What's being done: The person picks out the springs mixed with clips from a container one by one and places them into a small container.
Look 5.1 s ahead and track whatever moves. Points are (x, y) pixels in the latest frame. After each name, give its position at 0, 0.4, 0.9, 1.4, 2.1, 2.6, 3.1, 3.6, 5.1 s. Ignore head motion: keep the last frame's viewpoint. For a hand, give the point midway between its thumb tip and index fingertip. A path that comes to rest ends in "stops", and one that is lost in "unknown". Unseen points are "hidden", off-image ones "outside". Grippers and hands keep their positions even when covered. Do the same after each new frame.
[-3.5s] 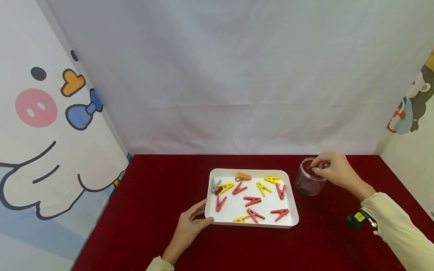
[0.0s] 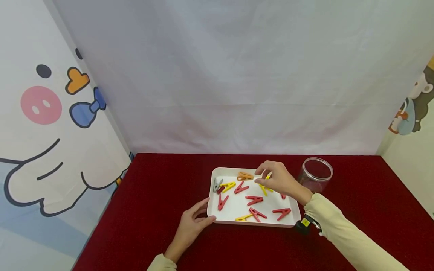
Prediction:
red spring: (220, 189) (220, 189) (220, 189) (220, 189) (220, 189) (220, 189) hidden hidden (231, 187)
right hand: (250, 177) (244, 179) (236, 181) (230, 180) (223, 183) (219, 187) (217, 188) (217, 188) (226, 185)

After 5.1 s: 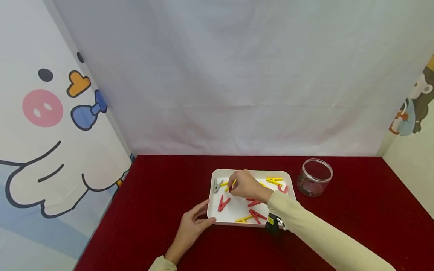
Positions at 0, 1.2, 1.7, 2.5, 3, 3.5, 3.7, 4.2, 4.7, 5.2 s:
red spring: (231, 188) (239, 191) (247, 190) (250, 190) (257, 188) (262, 188) (264, 188) (269, 186) (276, 185) (283, 182)
right hand: (226, 187) (237, 188) (241, 188) (246, 187) (251, 187) (257, 187) (259, 187) (264, 185) (269, 183) (278, 181)

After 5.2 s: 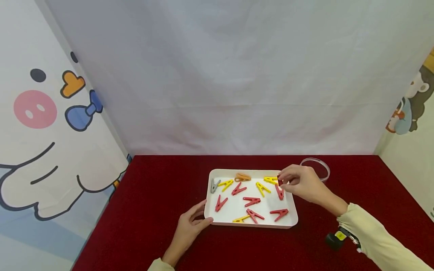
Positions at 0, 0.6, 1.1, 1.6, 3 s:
red spring: (280, 181) (292, 173) (301, 171) (309, 170) hidden
right hand: (275, 180) (285, 174) (293, 170) (301, 169) (306, 169)

